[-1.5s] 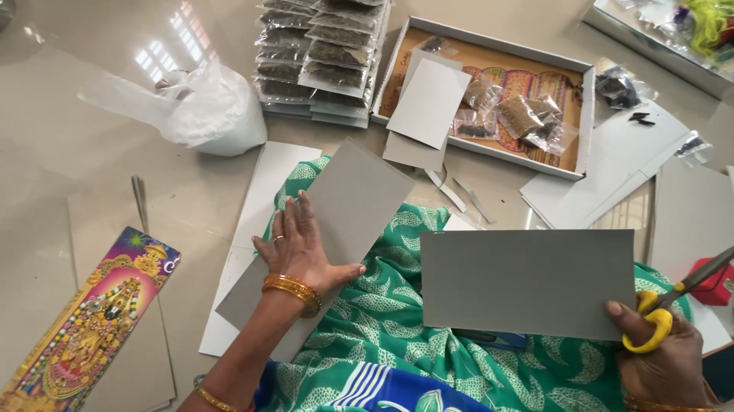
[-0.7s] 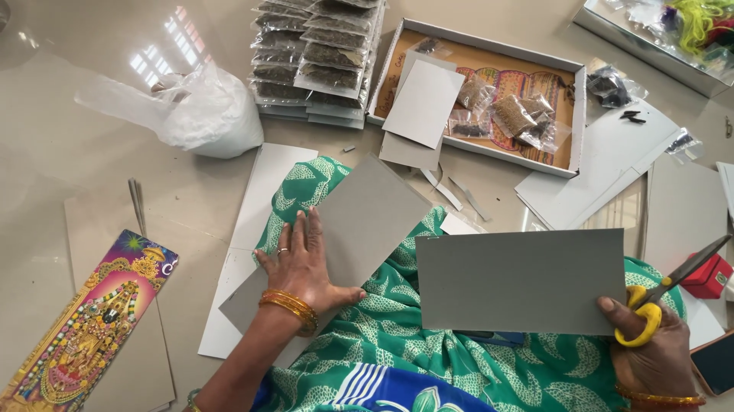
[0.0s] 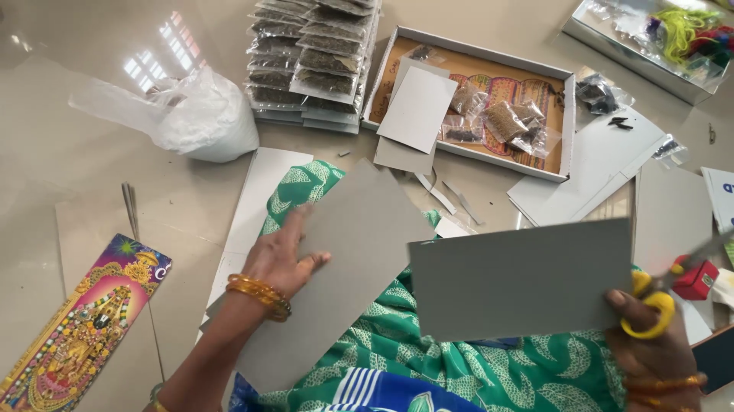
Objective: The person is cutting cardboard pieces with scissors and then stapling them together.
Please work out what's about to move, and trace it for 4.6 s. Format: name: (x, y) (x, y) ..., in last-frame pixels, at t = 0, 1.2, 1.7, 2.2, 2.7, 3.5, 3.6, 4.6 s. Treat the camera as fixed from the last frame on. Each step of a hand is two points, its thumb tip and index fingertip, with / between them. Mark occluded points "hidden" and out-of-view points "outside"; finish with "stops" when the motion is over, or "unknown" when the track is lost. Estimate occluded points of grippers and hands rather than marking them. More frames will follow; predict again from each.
yellow-handled scissors: (658, 288) (579, 183) (558, 141) (565, 145) (528, 215) (472, 313) (470, 309) (469, 307)
medium grey cardboard sheet: (522, 280) (506, 112) (505, 106) (485, 123) stops
grey cardboard sheet: (335, 277) (464, 178) (513, 127) (489, 138) stops
wide grey cardboard sheet: hidden (326, 227) (326, 227) (326, 227) (371, 247) (380, 237) stops
left hand: (333, 260)/(302, 192) (471, 165)/(461, 145) (365, 271)/(317, 177) (362, 278)/(320, 180) (391, 313)/(385, 192) (400, 186)/(394, 175) (402, 188)/(396, 177) (408, 188)/(405, 176)
right hand: (619, 291)/(612, 276) (542, 187)/(542, 183) (532, 144)/(540, 145) (550, 132)/(540, 147) (504, 227)/(498, 226) (471, 323)/(465, 340) (469, 319)/(465, 338) (462, 323)/(470, 338)

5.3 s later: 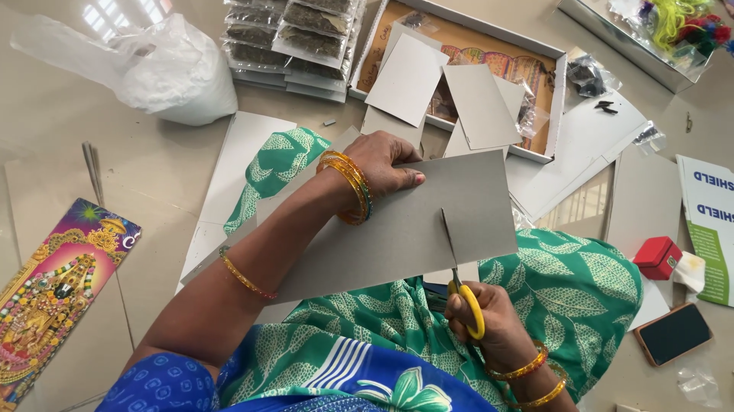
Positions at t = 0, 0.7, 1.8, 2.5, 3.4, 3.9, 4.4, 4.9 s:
yellow-handled scissors: (459, 286) (473, 284) (465, 291) (469, 302) (604, 279) (663, 300) (589, 236) (496, 234)
wide grey cardboard sheet: (384, 231) (387, 252) (376, 259) (370, 276) (507, 246) (596, 232) (501, 229) (481, 162)
long grey cardboard sheet: (275, 206) (275, 206) (275, 206) (275, 206) (310, 219) (320, 209) (393, 174) (381, 273)
small white and grey cardboard piece: hidden hidden (479, 221) (478, 233) (476, 173) stops
left hand: (421, 181)/(418, 169) (435, 201)/(427, 190) (432, 201)/(429, 200) (437, 226)/(426, 228) (385, 238)/(333, 158) (326, 270)/(259, 196) (336, 163)/(332, 161) (412, 177)/(403, 164)
right hand: (453, 295)/(452, 314) (458, 278)/(453, 308) (447, 286)/(447, 306) (445, 286)/(443, 295) (563, 266)/(567, 267) (629, 277)/(655, 261) (544, 237)/(552, 222) (463, 236)/(465, 224)

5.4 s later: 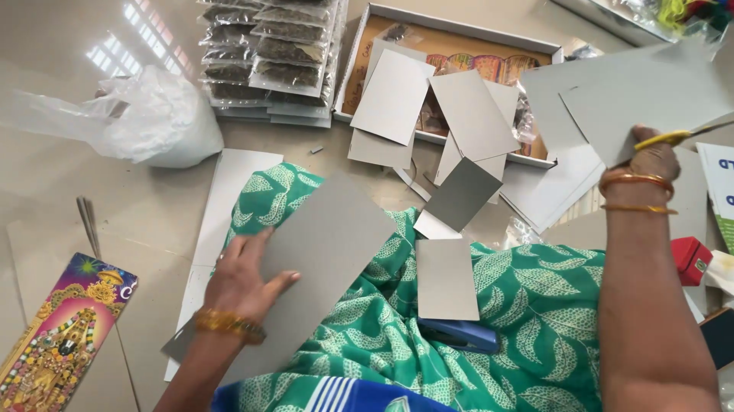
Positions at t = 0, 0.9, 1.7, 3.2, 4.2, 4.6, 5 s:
yellow-handled scissors: (682, 136) (509, 154) (587, 175) (703, 318) (523, 255) (446, 227) (497, 247)
wide grey cardboard sheet: (648, 105) (547, 149) stops
long grey cardboard sheet: (550, 109) (475, 137) stops
long white and grey cardboard strip: (300, 269) (311, 286) (284, 267) (308, 317) stops
small white and grey cardboard piece: (462, 195) (468, 193) (504, 169) (375, 193) (528, 330) (494, 292) (515, 337)
left hand: (296, 280)/(265, 224) (343, 198)/(325, 165) (261, 154)/(289, 122) (360, 186)/(352, 162) (496, 275)/(489, 280) (463, 256)/(465, 265) (496, 288)/(482, 294)
right hand: (641, 123)/(645, 126) (490, 170)/(497, 163) (537, 188)/(564, 170) (691, 299)/(674, 281) (496, 296)/(511, 279) (478, 331)/(476, 322) (593, 292)/(589, 279)

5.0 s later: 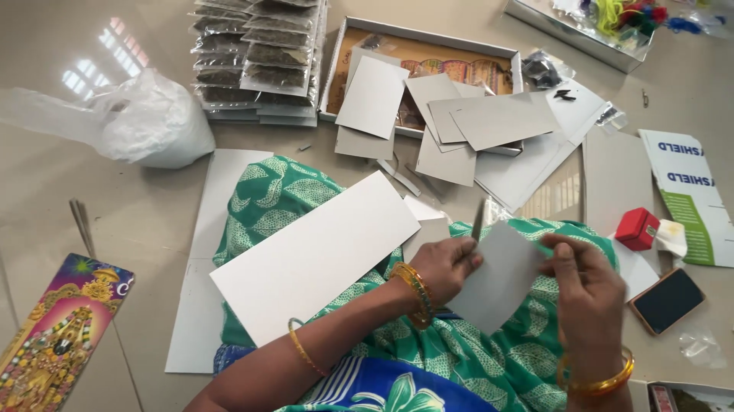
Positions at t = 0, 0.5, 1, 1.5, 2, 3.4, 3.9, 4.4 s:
yellow-handled scissors: (478, 220) (600, 305) hidden hidden hidden hidden hidden hidden
long white and grey cardboard strip: (315, 256) (315, 256) (315, 256) (341, 253) (351, 248) (350, 255) (351, 247) (347, 248)
small white and grey cardboard piece: (498, 276) (531, 321) (456, 272) (445, 196) (449, 189) (454, 188) (444, 167) (449, 157)
left hand: (480, 255)/(468, 264) (498, 305)/(508, 301) (474, 249)/(470, 246) (398, 190)/(388, 183) (421, 184)/(413, 175) (426, 184)/(418, 175) (413, 167)/(409, 155) (415, 163)/(411, 152)
right hand: (562, 248)/(558, 239) (660, 275)/(631, 271) (541, 271)/(545, 238) (469, 201)/(469, 199) (472, 199)/(473, 194) (477, 197)/(478, 192) (448, 215)/(446, 212) (456, 208)/(460, 192)

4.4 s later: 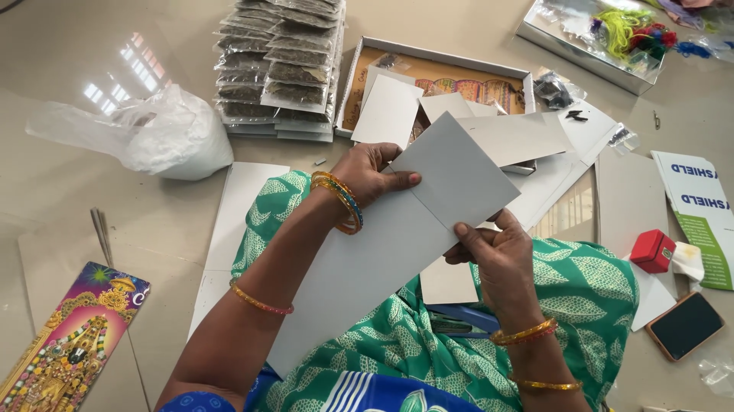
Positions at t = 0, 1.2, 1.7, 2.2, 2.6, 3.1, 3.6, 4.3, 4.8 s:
blue stapler: (462, 320) hidden (452, 319) (441, 307) (498, 279) (463, 263) (475, 268) (465, 277) (446, 266)
long white and grey cardboard strip: (358, 270) (405, 208) (304, 260) (327, 283) (337, 285) (335, 286) (341, 286) (339, 286) (330, 299)
small white and grey cardboard piece: (454, 175) (526, 352) (401, 173) (396, 168) (420, 189) (427, 188) (441, 190) (451, 218) (451, 219)
left hand: (420, 181)/(416, 169) (417, 282)/(420, 280) (369, 166)/(370, 156) (366, 181)/(375, 181) (384, 189)/(387, 187) (396, 192)/(395, 184) (413, 195)/(410, 185) (413, 208)/(408, 204) (416, 213)/(414, 207)
right hand: (460, 225)/(464, 210) (539, 321)/(552, 287) (452, 337)/(462, 318) (459, 324)/(450, 302) (497, 266)/(480, 262) (451, 248)/(441, 252) (462, 254)/(452, 258) (452, 269)/(448, 265) (438, 249)/(435, 242)

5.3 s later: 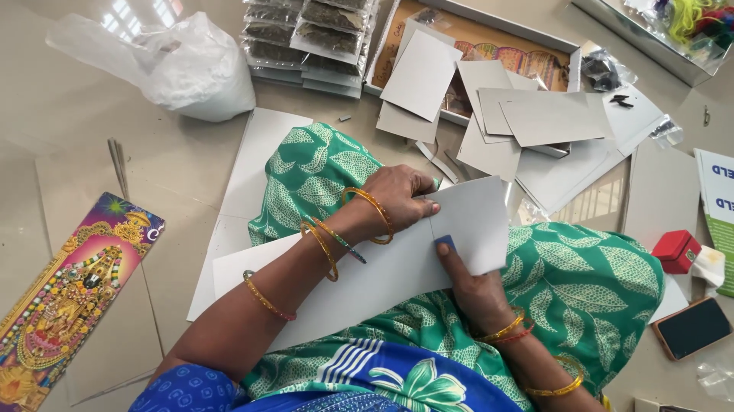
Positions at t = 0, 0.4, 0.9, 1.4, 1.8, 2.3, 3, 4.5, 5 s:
blue stapler: (451, 256) (451, 245) (444, 267) (490, 273) (517, 207) (457, 249) (444, 254) (434, 250) (423, 248)
long white and grey cardboard strip: (350, 277) (341, 221) (326, 185) (283, 155) (406, 76) (388, 146) (423, 132) (449, 131) (466, 126)
small white and grey cardboard piece: (470, 224) (477, 210) (463, 206) (447, 207) (443, 238) (386, 255) (382, 262) (394, 262) (395, 272)
left hand: (437, 210)/(434, 203) (439, 286)/(414, 275) (390, 225)/(400, 233) (372, 215)/(382, 227) (402, 177)/(402, 181) (375, 222)/(370, 208) (375, 231)/(376, 214) (404, 223)/(401, 211) (409, 246)/(404, 232)
right hand: (440, 251)/(440, 243) (449, 232)/(439, 232) (442, 240)/(424, 259) (500, 248)/(476, 246) (482, 206)/(490, 189) (446, 234)/(436, 232) (432, 252)/(422, 240) (426, 246)/(418, 232) (421, 253)/(415, 241)

